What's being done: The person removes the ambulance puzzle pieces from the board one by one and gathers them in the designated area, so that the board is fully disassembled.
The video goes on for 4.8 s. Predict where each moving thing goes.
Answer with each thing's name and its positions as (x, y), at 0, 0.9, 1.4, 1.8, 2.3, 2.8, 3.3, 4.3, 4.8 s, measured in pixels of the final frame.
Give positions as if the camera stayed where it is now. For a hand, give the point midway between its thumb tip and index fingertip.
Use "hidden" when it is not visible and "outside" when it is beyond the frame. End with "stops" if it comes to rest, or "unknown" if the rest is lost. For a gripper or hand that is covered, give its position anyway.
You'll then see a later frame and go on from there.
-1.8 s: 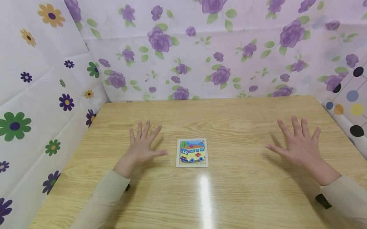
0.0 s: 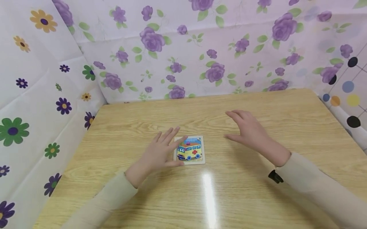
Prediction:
left hand: (183, 149) (193, 157) stops
right hand: (223, 124) (201, 132) (195, 138) (195, 141) (195, 141) (197, 142) (197, 140) (194, 137) (195, 135)

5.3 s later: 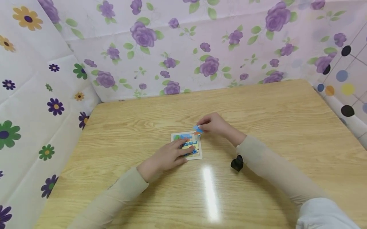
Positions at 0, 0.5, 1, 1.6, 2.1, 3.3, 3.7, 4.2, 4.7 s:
blue and orange corner puzzle piece: (198, 130) (210, 126) (223, 125) (240, 129) (247, 133) stops
right hand: (195, 126) (208, 122) (222, 121) (238, 125) (244, 129) (244, 126) (234, 124) (220, 122) (205, 126)

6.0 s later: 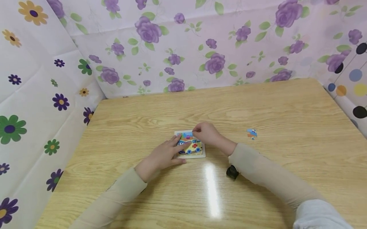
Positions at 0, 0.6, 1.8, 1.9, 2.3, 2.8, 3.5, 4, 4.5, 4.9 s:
blue puzzle piece with red siren: (188, 135) (189, 135) (202, 128) (205, 126) (219, 123) (232, 127) (236, 131) stops
right hand: (190, 133) (191, 131) (205, 124) (208, 123) (221, 119) (234, 123) (238, 128) (239, 128) (235, 125) (223, 124)

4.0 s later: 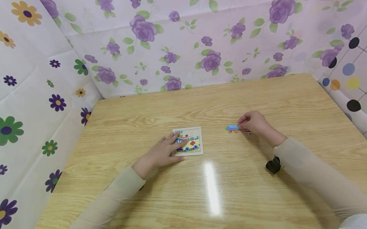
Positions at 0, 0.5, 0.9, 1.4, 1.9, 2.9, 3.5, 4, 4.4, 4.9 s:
right hand: (235, 125) (232, 122) (219, 121) (199, 123) (185, 128) (179, 127) stops

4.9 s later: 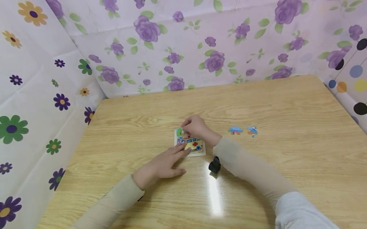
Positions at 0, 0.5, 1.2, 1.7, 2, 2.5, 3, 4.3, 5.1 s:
green tree puzzle piece: (180, 132) (189, 129) (207, 125) (217, 130) stops
right hand: (181, 128) (190, 124) (209, 121) (218, 126) (218, 126) (218, 125) (212, 126) (198, 137) (197, 135)

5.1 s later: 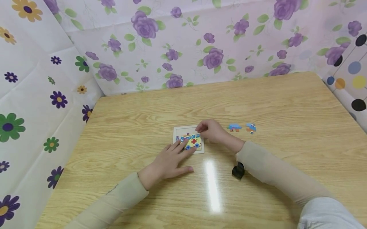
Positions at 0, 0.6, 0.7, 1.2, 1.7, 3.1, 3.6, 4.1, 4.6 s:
yellow ambulance window puzzle piece: (196, 138) (196, 138) (196, 138) (196, 137) (205, 135) (245, 135) (254, 139) (254, 141) (253, 142)
right hand: (196, 132) (195, 132) (195, 132) (197, 130) (205, 128) (245, 129) (253, 133) (252, 135) (251, 134)

